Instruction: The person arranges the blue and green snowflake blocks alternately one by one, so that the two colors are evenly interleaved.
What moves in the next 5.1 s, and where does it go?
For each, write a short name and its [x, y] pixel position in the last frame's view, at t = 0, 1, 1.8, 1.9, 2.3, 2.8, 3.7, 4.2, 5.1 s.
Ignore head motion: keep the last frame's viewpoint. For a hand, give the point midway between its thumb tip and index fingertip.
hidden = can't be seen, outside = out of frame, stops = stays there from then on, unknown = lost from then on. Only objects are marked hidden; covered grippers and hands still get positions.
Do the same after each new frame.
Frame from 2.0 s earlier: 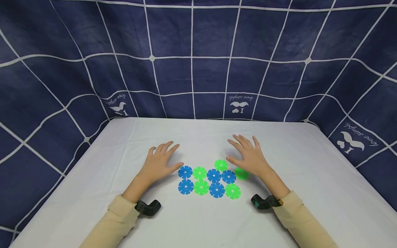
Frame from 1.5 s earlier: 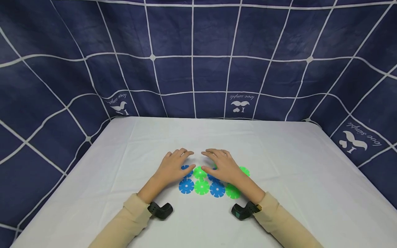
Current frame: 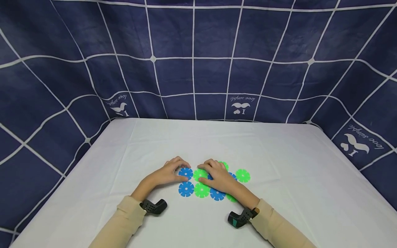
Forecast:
blue snowflake block: [185, 174] [183, 166] [175, 151] [176, 152] [177, 151] [176, 152] [172, 154] stops
left hand: [187, 175] [184, 165] [174, 150] [174, 150] [174, 150] [174, 151] [171, 153] stops

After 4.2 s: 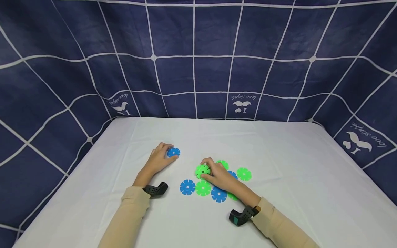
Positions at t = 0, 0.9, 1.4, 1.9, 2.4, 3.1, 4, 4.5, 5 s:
green snowflake block: [203, 172] [202, 167] [195, 154] [189, 150] [189, 152] stops
right hand: [198, 172] [196, 167] [190, 152] [186, 150] [186, 153] [185, 157] stops

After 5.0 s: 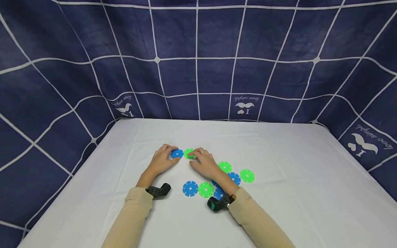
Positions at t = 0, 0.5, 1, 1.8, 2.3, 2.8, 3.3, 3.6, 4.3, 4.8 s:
blue snowflake block: [190, 188] [190, 188] [190, 188] [187, 188] [189, 179] [200, 158] [204, 153] stops
right hand: [186, 160] [181, 178] [183, 190] [183, 189] [184, 178] [196, 155] [202, 153] [203, 153] [202, 155] [202, 157]

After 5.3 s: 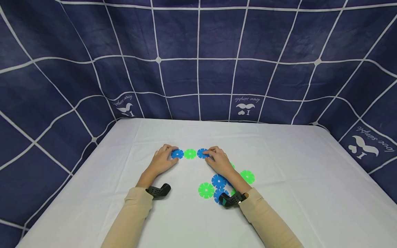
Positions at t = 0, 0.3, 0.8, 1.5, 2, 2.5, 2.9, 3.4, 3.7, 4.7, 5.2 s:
green snowflake block: [226, 168] [226, 168] [226, 168] [226, 168] [228, 167] [228, 166] [224, 163] [221, 155] [219, 153] stops
right hand: [202, 157] [201, 157] [202, 156] [216, 160] [224, 168] [225, 168] [221, 163] [219, 153] [220, 152] [215, 156] [215, 156]

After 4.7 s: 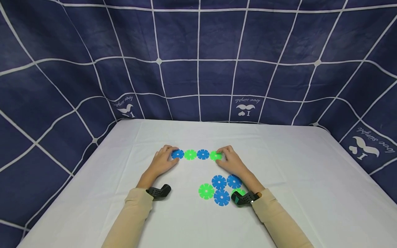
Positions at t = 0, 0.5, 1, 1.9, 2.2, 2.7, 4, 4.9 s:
right hand: [215, 157] [215, 157] [215, 157] [215, 157] [214, 158] [211, 161] [214, 182] [215, 180]

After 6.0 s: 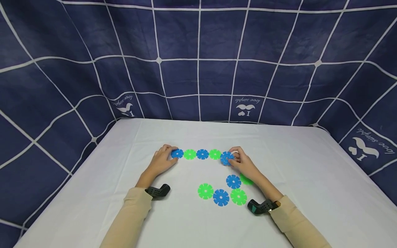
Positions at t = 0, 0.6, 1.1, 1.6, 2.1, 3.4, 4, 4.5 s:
right hand: [227, 157] [230, 156] [230, 157] [228, 161] [227, 160] [219, 164] [204, 187] [202, 189]

